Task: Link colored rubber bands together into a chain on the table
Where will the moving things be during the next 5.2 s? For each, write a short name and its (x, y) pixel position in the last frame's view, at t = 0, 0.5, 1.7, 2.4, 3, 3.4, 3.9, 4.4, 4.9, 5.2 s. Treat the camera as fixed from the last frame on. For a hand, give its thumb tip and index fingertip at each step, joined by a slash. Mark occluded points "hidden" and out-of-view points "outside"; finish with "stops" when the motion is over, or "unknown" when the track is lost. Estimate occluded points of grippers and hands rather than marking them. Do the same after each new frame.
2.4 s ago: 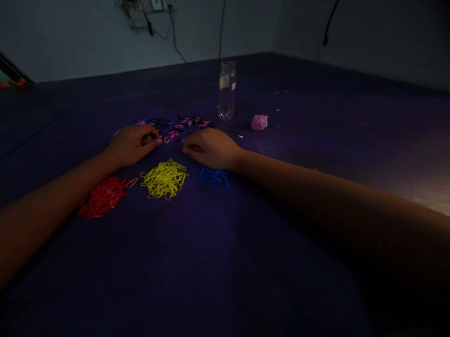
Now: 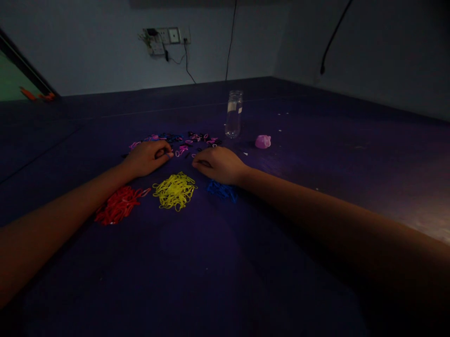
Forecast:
blue rubber band: (188, 155) (188, 155) hidden hidden hidden (192, 181) (195, 185) (194, 186) hidden hidden
right hand: (195, 165)/(193, 168) (195, 166)/(193, 167) (195, 167)/(194, 170) (195, 167)/(195, 171) (189, 171)/(205, 175) (186, 182)/(195, 182) (193, 194)/(198, 189) (197, 194)/(200, 193) (201, 164)/(198, 179) (203, 148)/(200, 170)

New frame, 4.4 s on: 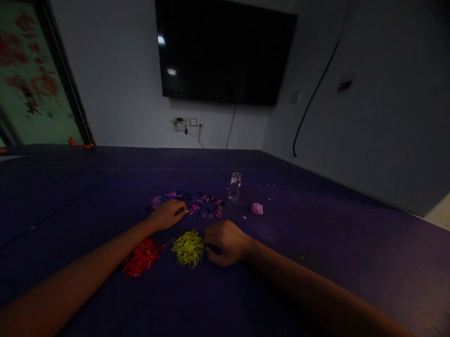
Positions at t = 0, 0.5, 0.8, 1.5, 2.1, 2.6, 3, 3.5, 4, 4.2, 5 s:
right hand: (208, 252)/(209, 252) (214, 226)/(210, 238) (215, 213)/(211, 230) (212, 210)/(209, 232) (210, 207)/(208, 227) (211, 208)/(210, 222) (207, 212)/(208, 226) (205, 218)/(206, 230) (204, 224)/(206, 232) stops

